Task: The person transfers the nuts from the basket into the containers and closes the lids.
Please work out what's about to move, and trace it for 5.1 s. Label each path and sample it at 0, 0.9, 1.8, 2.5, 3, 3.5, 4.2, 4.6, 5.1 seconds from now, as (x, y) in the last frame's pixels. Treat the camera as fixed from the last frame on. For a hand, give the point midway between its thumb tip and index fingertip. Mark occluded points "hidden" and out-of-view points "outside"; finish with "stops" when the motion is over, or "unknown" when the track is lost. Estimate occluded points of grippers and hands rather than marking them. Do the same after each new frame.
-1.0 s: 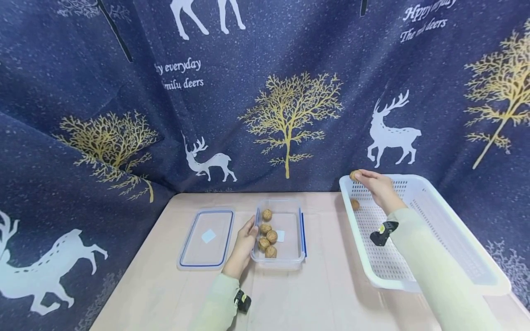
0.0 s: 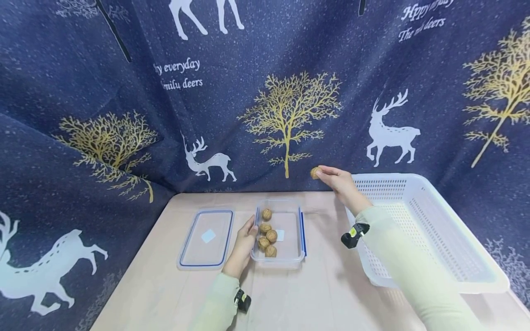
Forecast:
brown walnut: (316, 173) (280, 194) (270, 212) (270, 216) (271, 219) stops
right hand: (318, 170) (281, 191) (271, 210) (270, 215) (271, 215) (273, 212) (281, 191) (293, 177) (313, 164)

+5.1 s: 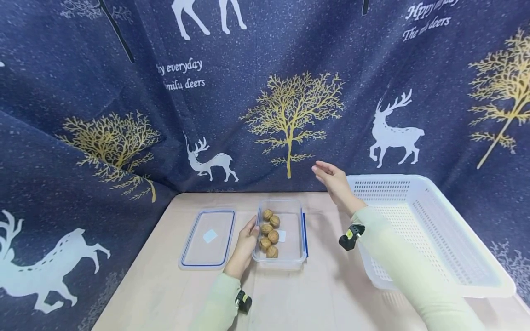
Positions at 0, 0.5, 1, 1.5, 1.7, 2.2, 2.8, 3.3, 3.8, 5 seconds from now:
brown walnut: (357, 204) (357, 204) (357, 204) (357, 204) (357, 204) (357, 204) (357, 204) (357, 205) hidden (360, 184)
right hand: (315, 165) (343, 160) (364, 169) (362, 180) (361, 182) (361, 189) (358, 199) (356, 204) unknown

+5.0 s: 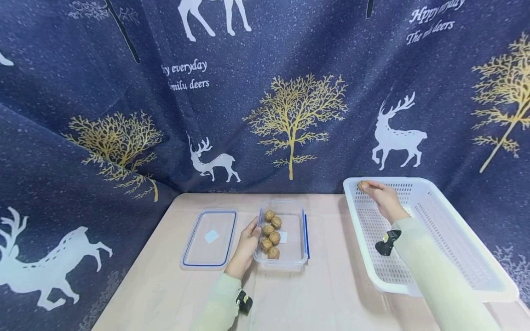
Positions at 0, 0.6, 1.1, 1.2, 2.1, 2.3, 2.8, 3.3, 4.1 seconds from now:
brown walnut: (363, 186) (351, 177) (335, 176) (330, 176) (300, 189) (294, 193) (281, 204) (275, 215) (276, 225)
right hand: (363, 183) (353, 175) (337, 173) (333, 174) (302, 187) (296, 192) (282, 203) (275, 215) (276, 224)

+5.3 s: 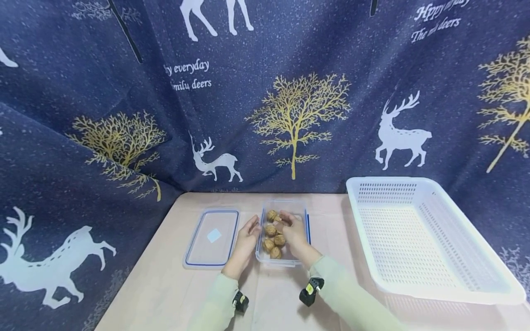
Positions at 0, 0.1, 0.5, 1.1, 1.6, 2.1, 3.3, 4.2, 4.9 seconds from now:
clear lid with blue seal: (213, 238) (213, 238) (213, 238) (213, 238) (215, 237) (216, 237) (215, 227) (233, 212) (253, 212)
left hand: (257, 223) (255, 222) (244, 221) (213, 223) (196, 230) unknown
right hand: (277, 218) (275, 218) (262, 220) (238, 233) (230, 245) (226, 254) (226, 244) (252, 226) (276, 216)

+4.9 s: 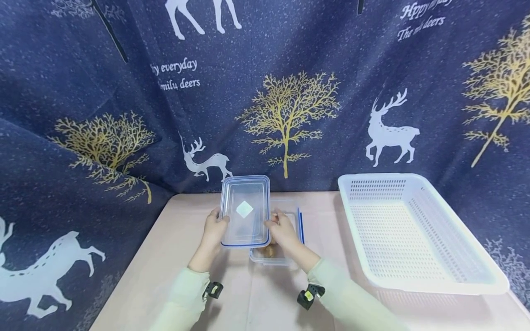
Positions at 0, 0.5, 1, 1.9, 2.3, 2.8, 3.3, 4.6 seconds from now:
clear lid with blue seal: (245, 211) (257, 206) (263, 196) (265, 191) (268, 200) (271, 218) (273, 223) (276, 226)
left hand: (222, 213) (234, 207) (237, 204) (236, 203) (235, 206) (246, 209) (252, 215) (255, 218)
right hand: (268, 215) (279, 206) (282, 196) (299, 186) (296, 188) (294, 203) (295, 209) (297, 215)

